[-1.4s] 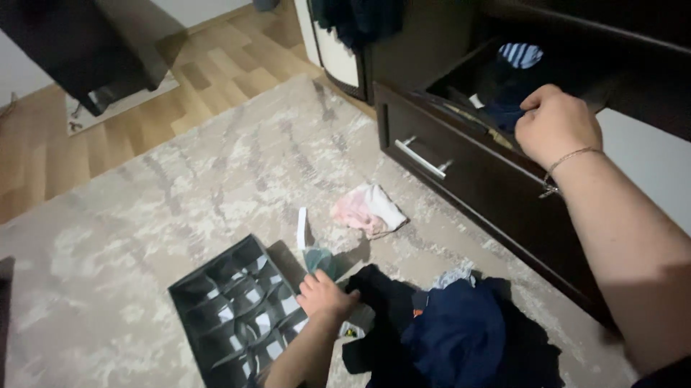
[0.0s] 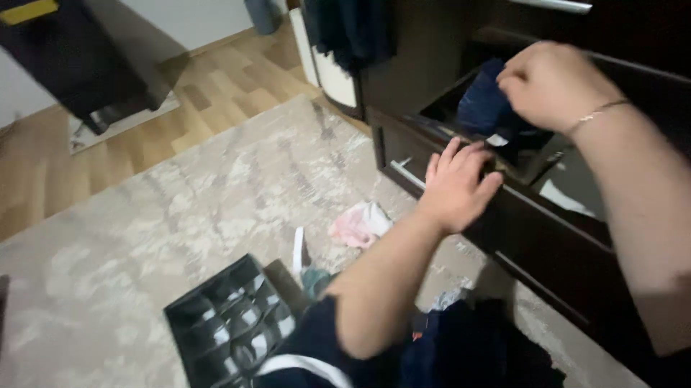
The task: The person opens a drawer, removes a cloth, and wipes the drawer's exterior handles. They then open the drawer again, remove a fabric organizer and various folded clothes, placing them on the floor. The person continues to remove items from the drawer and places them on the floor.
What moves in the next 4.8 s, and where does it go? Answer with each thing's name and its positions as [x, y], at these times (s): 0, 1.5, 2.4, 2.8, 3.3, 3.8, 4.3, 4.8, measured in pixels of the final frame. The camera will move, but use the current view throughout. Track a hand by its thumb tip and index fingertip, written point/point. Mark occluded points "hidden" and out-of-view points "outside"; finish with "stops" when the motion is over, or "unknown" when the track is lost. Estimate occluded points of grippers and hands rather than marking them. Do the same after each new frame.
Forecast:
navy socks with light blue trim: [483, 102] [528, 117] [506, 149] [500, 163] [429, 275] [383, 347] stops
left hand: [492, 176]/[480, 153] [495, 156]/[478, 138] [477, 163]/[447, 154] [459, 161]/[447, 146] [440, 156]/[441, 149] [444, 156]/[446, 150] [452, 162]/[440, 152] [446, 159]/[440, 155]
right hand: [504, 88]/[503, 87] [533, 104]/[532, 96] [518, 148]/[519, 147] [510, 136]/[521, 128] [371, 303]/[376, 290] [383, 288]/[378, 285] [504, 122]/[506, 112] [491, 152]/[492, 134]

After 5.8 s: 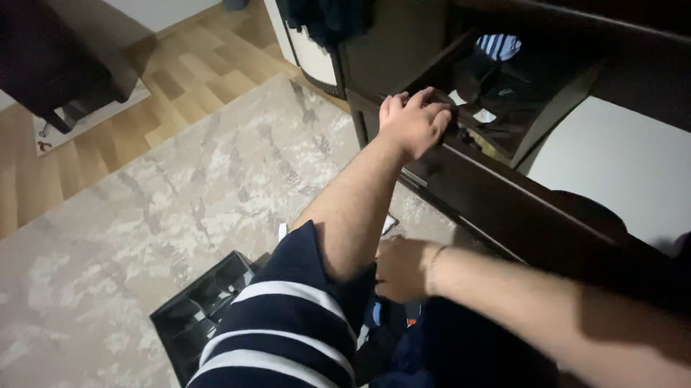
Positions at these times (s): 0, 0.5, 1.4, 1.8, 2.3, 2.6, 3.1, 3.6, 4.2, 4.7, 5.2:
black rolled socks: hidden hidden [529, 83] [481, 128] hidden hidden hidden hidden hidden hidden hidden
dark navy rolled socks: hidden hidden hidden hidden hidden hidden [471, 69] [469, 67] [484, 44] [423, 98] [309, 292]
left hand: [447, 117]/[450, 107] [451, 118]/[453, 105] [444, 121]/[442, 110] [444, 114]/[447, 102] [440, 117]/[440, 108] [442, 117]/[440, 108] [447, 118]/[441, 106] [438, 122]/[427, 114] [437, 118]/[422, 116] [380, 134]/[373, 112] [313, 205]/[310, 180]
right hand: [383, 293]/[396, 282] [400, 282]/[393, 273] [522, 84]/[534, 78] [469, 111]/[477, 101] [354, 285]/[354, 277] [357, 299]/[348, 289] [482, 139]/[479, 140] [470, 67]/[473, 42] [495, 41]/[498, 34] [438, 86]/[437, 70] [336, 307]/[328, 298]

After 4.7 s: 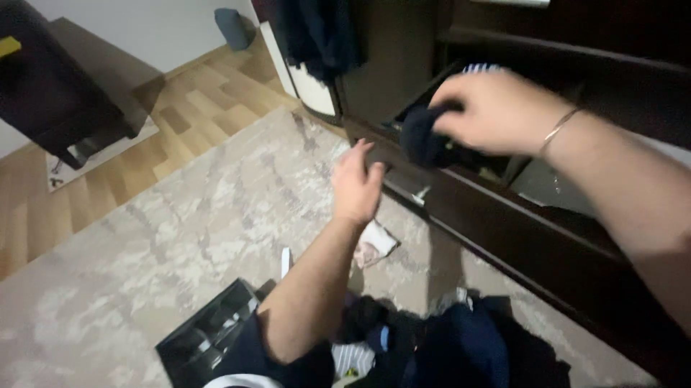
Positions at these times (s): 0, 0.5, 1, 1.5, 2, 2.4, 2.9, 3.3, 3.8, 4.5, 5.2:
dark navy rolled socks: [425, 135] [314, 326] [344, 313] hidden hidden hidden hidden hidden hidden hidden hidden
black sock bundle: hidden hidden hidden [495, 88] [500, 92] [481, 87] [381, 144] [340, 257] [329, 285] [351, 304] hidden
left hand: [382, 167]/[375, 145] [317, 238]/[314, 212] [380, 171]/[372, 148] [450, 157]/[440, 152] [446, 160]/[437, 160] [447, 157]/[438, 147] [367, 133]/[362, 117] [349, 265]/[331, 246] [351, 295]/[347, 288] [367, 310]/[353, 308] [368, 290]/[357, 280]
right hand: [438, 122]/[436, 107] [343, 342]/[334, 333] [395, 235]/[391, 236] [501, 103]/[504, 85] [517, 93]/[517, 90] [483, 78]/[484, 75] [396, 119]/[395, 112] [420, 167]/[437, 145] [421, 176]/[443, 159] [418, 181]/[437, 165] [431, 171]/[452, 151]

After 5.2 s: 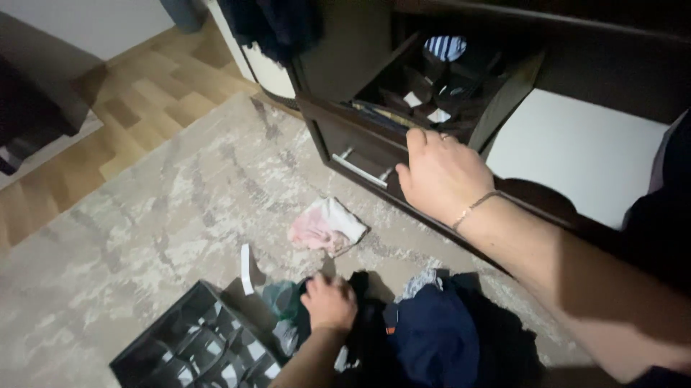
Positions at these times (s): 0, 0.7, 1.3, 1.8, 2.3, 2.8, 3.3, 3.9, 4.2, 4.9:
black rolled socks: hidden hidden [505, 87] [505, 87] [505, 87] [514, 107] [471, 63] [300, 316] [303, 353] [303, 353]
black socks with white logo: [457, 91] [457, 91] [457, 91] [457, 91] [457, 91] [457, 91] [457, 91] [457, 91] [457, 91] [485, 83]
brown fabric grid organizer: [446, 93] [446, 93] [463, 71] [464, 90] [470, 75] [461, 84] stops
left hand: [352, 290]/[340, 281] [417, 103]/[402, 102] [400, 94]/[376, 78] [396, 108]/[372, 91] [431, 102]/[423, 77] [421, 103]/[411, 94] [410, 78]/[400, 64] [316, 297]/[292, 304] [324, 217]/[287, 207] [434, 93]/[407, 87]
right hand: [405, 169]/[425, 146] [449, 126]/[446, 123] [460, 141]/[470, 144] [477, 142]/[506, 133] [517, 89]/[514, 80] [502, 130]/[508, 126] [465, 74]/[484, 52] [395, 120]/[391, 105] [439, 107]/[438, 97] [482, 103]/[477, 87]

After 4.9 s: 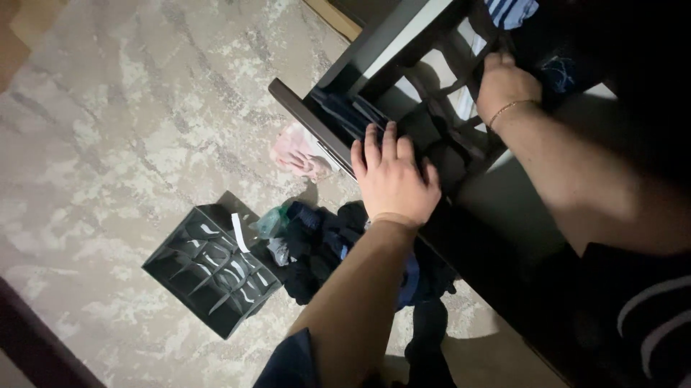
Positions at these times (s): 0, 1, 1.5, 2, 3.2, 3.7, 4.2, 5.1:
black socks with white logo: [506, 56] [390, 180] [306, 256] [308, 252] hidden hidden hidden hidden
dark folded socks: [531, 41] [531, 41] hidden hidden [532, 21] [532, 44] [518, 50] [261, 243]
left hand: [429, 162]/[403, 136] [411, 183]/[391, 158] [349, 307]/[318, 277] [314, 301]/[286, 279] [408, 150]/[388, 122] [410, 147]/[391, 116] [409, 149]/[386, 121] [262, 260]/[222, 261]
right hand: [493, 88]/[495, 58] [385, 209]/[386, 163] [315, 266]/[307, 240] [324, 261]/[314, 240] [497, 47]/outside [524, 57]/[542, 47] [494, 94]/[496, 76] [337, 214]/[351, 173]

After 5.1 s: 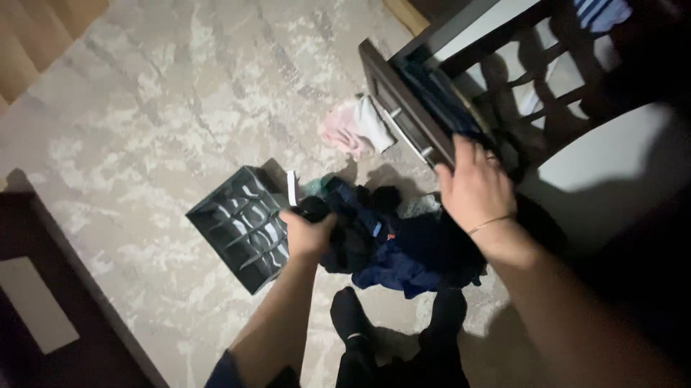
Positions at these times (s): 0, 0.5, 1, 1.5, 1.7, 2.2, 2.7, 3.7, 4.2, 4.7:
dark folded socks: [312, 209] [312, 235] [309, 226] stops
blue striped socks: [600, 13] [600, 13] [600, 13] [608, 15] [606, 16] [564, 66] [342, 211] [323, 241] stops
left hand: [332, 214]/[294, 208] [327, 245]/[295, 231] [484, 134]/[474, 115] [499, 132]/[482, 109] [498, 132]/[484, 106] [522, 127]/[481, 99] [350, 221]/[341, 216] [386, 201]/[362, 175] [494, 140]/[472, 126] [490, 143]/[471, 124]
right hand: [437, 171]/[459, 137] [443, 172]/[461, 144] [492, 156]/[496, 148] [595, 35]/[620, 28] [606, 25]/[616, 27] [588, 70]/[580, 80] [420, 201]/[433, 179] [428, 194]/[446, 159] [553, 101]/[571, 81] [561, 71]/[585, 47]

